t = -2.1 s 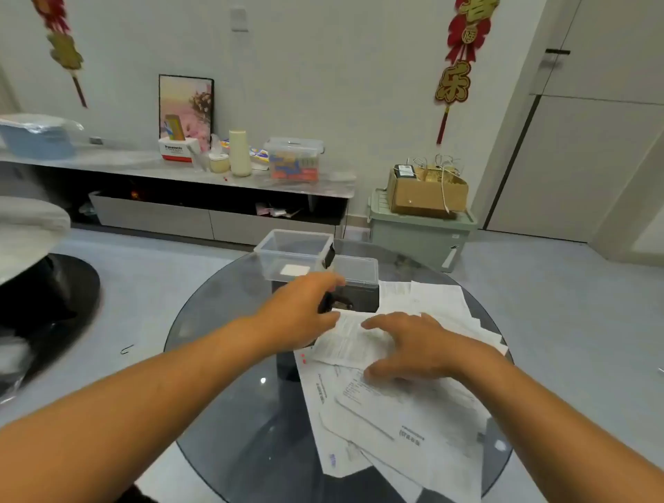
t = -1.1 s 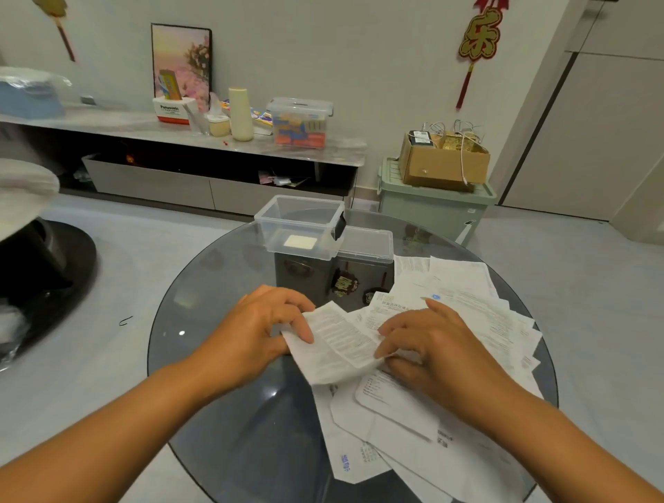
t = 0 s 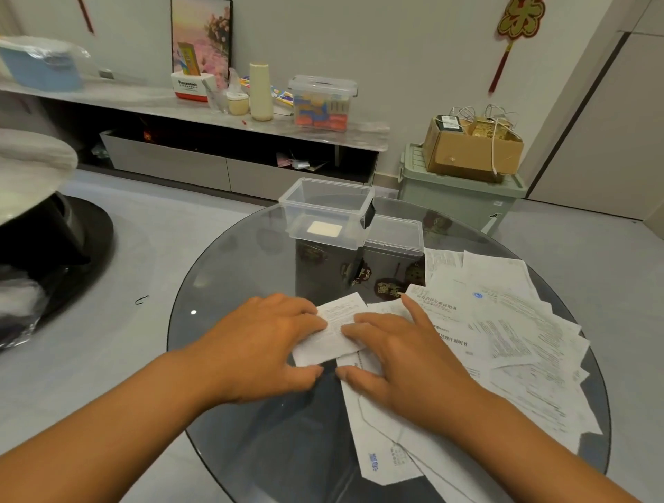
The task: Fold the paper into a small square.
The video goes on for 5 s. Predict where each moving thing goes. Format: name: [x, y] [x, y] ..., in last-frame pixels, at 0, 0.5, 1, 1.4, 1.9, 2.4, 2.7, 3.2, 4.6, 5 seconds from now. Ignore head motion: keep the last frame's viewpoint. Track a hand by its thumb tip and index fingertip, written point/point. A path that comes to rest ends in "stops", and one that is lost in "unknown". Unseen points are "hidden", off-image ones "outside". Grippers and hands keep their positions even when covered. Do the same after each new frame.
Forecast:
small printed paper slip: [332, 327] [349, 324] [355, 315] [352, 314] [358, 333] [280, 297] [299, 294] hidden [281, 296] [281, 296]
small white paper slip: hidden hidden hidden hidden hidden hidden hidden hidden [433, 330] [351, 351]
pile of printed papers: [477, 368] [477, 368] [477, 368] [477, 368] [477, 368] [477, 368] [462, 377] [470, 366] [516, 332] [501, 336]
left hand: [328, 365]/[336, 315] [359, 339]/[350, 315] [348, 334]/[336, 293] [349, 320]/[351, 317] [364, 334]/[376, 321] [269, 286]/[263, 283] [319, 328]/[290, 301] [308, 287]/[291, 248] [439, 376]/[437, 288] [340, 373]/[352, 331]
right hand: [336, 365]/[337, 324] [352, 334]/[352, 336] [366, 321]/[382, 286] [383, 299]/[373, 292] [368, 323]/[373, 313] [410, 314]/[405, 296] [425, 349]/[446, 294] [414, 368]/[439, 300] [433, 367]/[428, 302] [385, 374]/[381, 372]

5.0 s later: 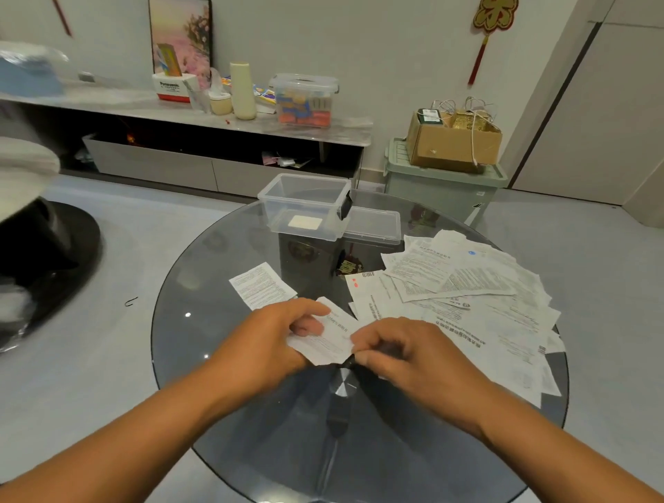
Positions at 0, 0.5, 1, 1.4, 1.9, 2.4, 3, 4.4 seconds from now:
small printed paper slip: [261, 286] [261, 286] [261, 286] [261, 286] [261, 286] [247, 274] [221, 277] [221, 277]
small white paper slip: [327, 334] [322, 342] [331, 341] [307, 338] [308, 334] [300, 327] [280, 325] [252, 290]
left hand: [318, 356]/[328, 315] [330, 355]/[323, 267] [339, 372]/[334, 332] [323, 365]/[331, 302] [309, 336]/[306, 316] [242, 281]/[231, 287] [317, 325]/[316, 283] [341, 341]/[331, 332]
right hand: [358, 353]/[355, 351] [353, 349]/[358, 326] [365, 323]/[368, 293] [346, 338]/[332, 306] [335, 351]/[317, 341] [322, 358]/[320, 350] [346, 289]/[328, 275] [362, 342]/[366, 298]

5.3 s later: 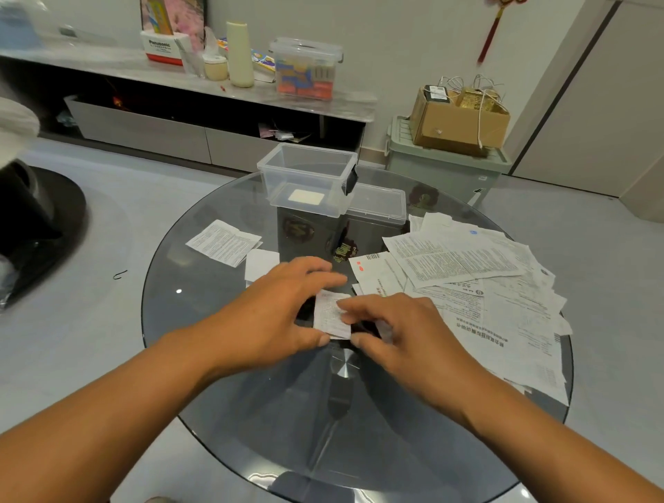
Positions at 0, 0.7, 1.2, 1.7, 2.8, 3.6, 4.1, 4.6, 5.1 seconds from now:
small printed slip with red mark: [332, 313] [292, 265] [288, 259] stops
printed paper with blue logo: [456, 257] [432, 249] [384, 262] [384, 277] [394, 301] [368, 304] [364, 301] [373, 302] [296, 280]
pile of printed papers: [477, 303] [467, 304] [429, 283] stops
left hand: [334, 331]/[351, 269] [266, 317]/[289, 310] [307, 298]/[326, 264] [349, 329]/[354, 254] [372, 333]/[374, 250] [362, 334]/[374, 256] [365, 305]/[360, 279] [331, 326]/[373, 316] [274, 303]/[296, 295]
right hand: [349, 333]/[339, 299] [413, 274]/[422, 270] [386, 299]/[372, 281] [391, 314]/[379, 330] [383, 323]/[420, 253] [394, 332]/[366, 310] [368, 306]/[399, 327] [390, 321]/[395, 300] [447, 387]/[410, 320]

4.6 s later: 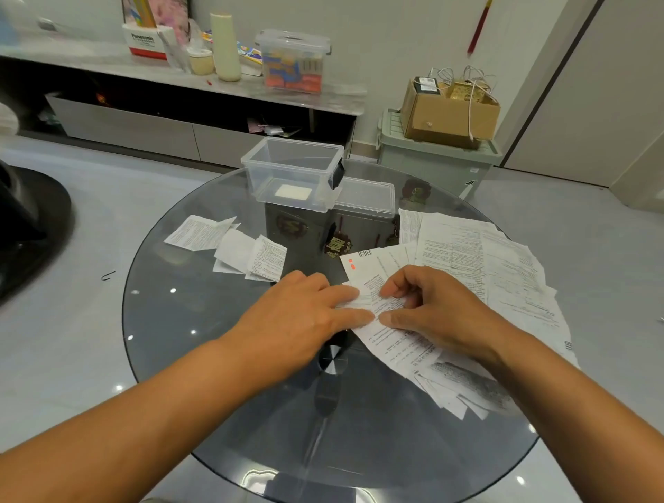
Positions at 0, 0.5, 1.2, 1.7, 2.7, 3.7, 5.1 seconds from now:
printed paper with blue logo: [360, 298] [281, 278] [260, 290] stops
small printed leaflet: [403, 340] [405, 328] [367, 319] [371, 320] [338, 317] [342, 324] hidden
left hand: [318, 323]/[361, 311] [258, 301]/[282, 292] [364, 394]/[371, 327] [355, 339]/[359, 306] [346, 339]/[350, 298] [343, 339]/[337, 314] [286, 307]/[305, 284]
right hand: [378, 316]/[383, 295] [434, 382]/[397, 315] [381, 362]/[378, 356] [378, 332]/[379, 305] [372, 329]/[348, 298] [334, 332]/[350, 320] [307, 279]/[295, 245]

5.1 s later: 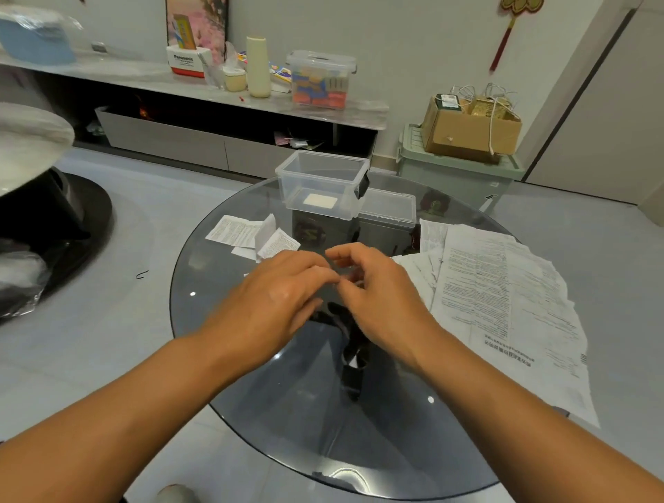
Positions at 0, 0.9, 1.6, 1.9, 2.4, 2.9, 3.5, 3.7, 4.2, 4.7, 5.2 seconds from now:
large printed instruction sheet: [508, 306] [509, 299] [453, 285] [422, 273] [438, 297] [415, 283] [389, 292] [388, 292] [398, 304] [384, 311] [381, 313]
left hand: [318, 303]/[336, 283] [404, 345]/[430, 297] [384, 293]/[396, 281] [366, 280]/[369, 266] [395, 321]/[411, 270] [383, 331]/[399, 309] [373, 307]/[369, 312] [399, 364]/[394, 274] [383, 328]/[378, 244] [376, 330]/[388, 262] [373, 330]/[361, 321]
right hand: [337, 278]/[327, 247] [416, 344]/[425, 347] [483, 330]/[471, 312] [464, 285]/[478, 308] [463, 301]/[484, 311] [431, 297]/[417, 263] [412, 327]/[398, 296] [401, 315]/[391, 312] [381, 326]/[412, 264] [411, 285]/[399, 264] [397, 307]/[385, 290]

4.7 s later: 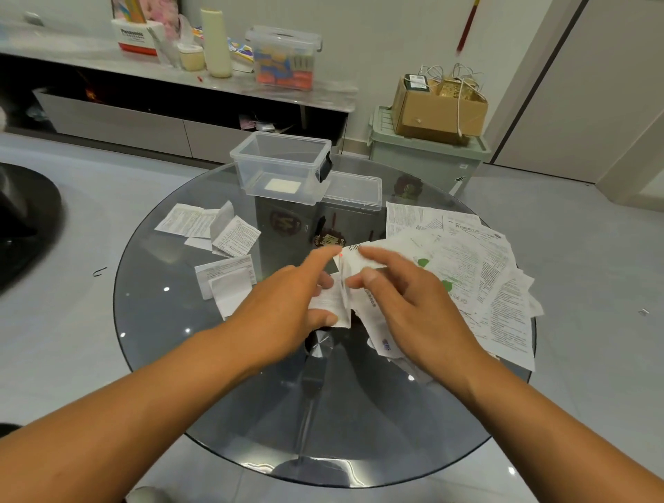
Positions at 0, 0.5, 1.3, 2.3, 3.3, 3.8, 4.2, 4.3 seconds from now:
small white paper slip: [219, 222] [219, 222] [219, 222] [219, 222] [219, 222] [216, 219] [219, 277] [220, 290]
printed paper with blue logo: [223, 272] [223, 272] hidden [271, 250] [297, 274] [301, 277] [286, 298] [278, 305]
small printed leaflet: [231, 292] [231, 292] hidden [268, 262] [289, 280] [294, 281] [279, 302] [271, 310]
large printed instruction sheet: [334, 299] [334, 300] [327, 276] [298, 284] [304, 274] [304, 275] [289, 294] [281, 302]
left hand: [337, 318]/[346, 247] [332, 318]/[322, 309] [300, 242]/[294, 231] [264, 266]/[263, 267] [288, 275]/[295, 275] [217, 223]/[214, 224] [218, 288]/[209, 287] [217, 296]/[206, 295]
right hand: [368, 270]/[357, 248] [358, 293]/[345, 276] [343, 265]/[339, 289] [308, 269]/[309, 281] [294, 285]/[301, 269] [298, 285]/[307, 284] [283, 305]/[290, 300] [274, 314]/[279, 304]

